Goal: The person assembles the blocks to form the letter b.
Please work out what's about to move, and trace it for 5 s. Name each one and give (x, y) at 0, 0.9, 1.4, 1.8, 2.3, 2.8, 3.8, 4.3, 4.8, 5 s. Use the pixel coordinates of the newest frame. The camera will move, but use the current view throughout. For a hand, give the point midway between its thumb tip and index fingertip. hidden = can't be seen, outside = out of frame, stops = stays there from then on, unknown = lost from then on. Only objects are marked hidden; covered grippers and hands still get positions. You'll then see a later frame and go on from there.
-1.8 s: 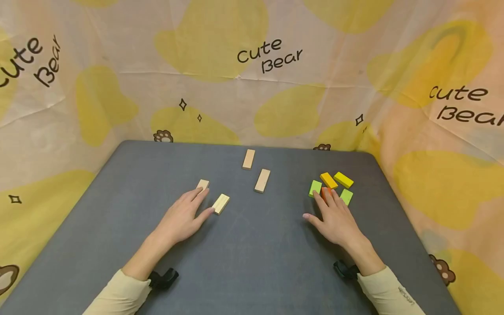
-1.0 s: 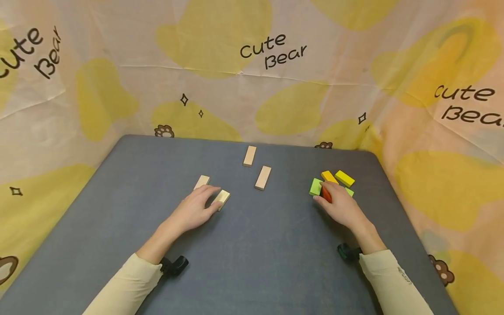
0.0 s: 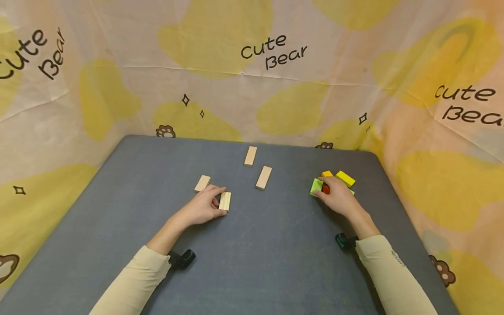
pale grained wooden block: (225, 201) (228, 208) (232, 217) (232, 222) stops
left hand: (223, 201) (226, 210) (229, 218) (229, 224) (231, 227) (232, 227) (214, 192) (204, 179) (202, 181) (202, 184)
right hand: (314, 185) (309, 185) (295, 180) (279, 177) (267, 176) (260, 176) stops

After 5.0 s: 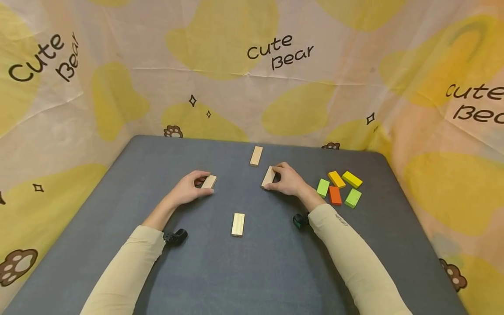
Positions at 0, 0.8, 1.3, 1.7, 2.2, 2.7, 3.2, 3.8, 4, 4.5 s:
plain wooden block: (209, 182) (211, 182) (219, 184) (228, 188) (236, 195) (240, 200) stops
left hand: (208, 183) (210, 181) (218, 185) (227, 188) (236, 196) (240, 201) (240, 202) (240, 203) (240, 207) (241, 210)

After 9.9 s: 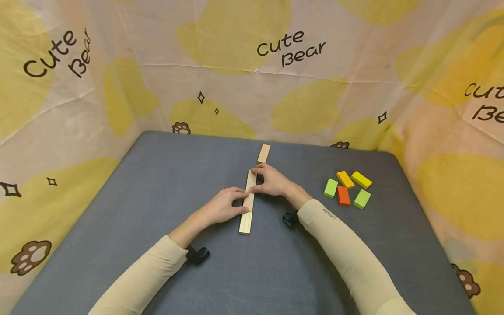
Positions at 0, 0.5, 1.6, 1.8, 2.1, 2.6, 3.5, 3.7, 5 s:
plain wooden block: (263, 153) (263, 153) (263, 154) (263, 154) (262, 154) (262, 155) (255, 159) stops
right hand: (247, 179) (253, 165) (260, 154) (259, 154) (259, 154) (258, 156) (251, 160) stops

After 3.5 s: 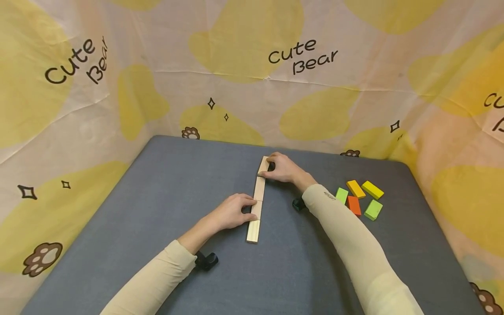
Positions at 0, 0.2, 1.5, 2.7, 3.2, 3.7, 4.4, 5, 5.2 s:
right hand: (260, 166) (260, 166) (259, 166) (275, 165) (301, 174) (328, 181) (338, 192) (338, 197) (339, 200)

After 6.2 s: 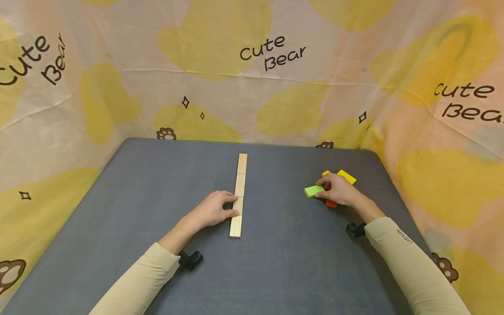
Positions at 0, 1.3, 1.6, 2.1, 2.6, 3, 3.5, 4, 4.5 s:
light green block: (313, 191) (305, 184) (295, 182) (282, 180) (271, 181) (262, 185) (255, 188) stops
right hand: (313, 192) (306, 185) (296, 182) (283, 181) (271, 182) (262, 186) (256, 188) stops

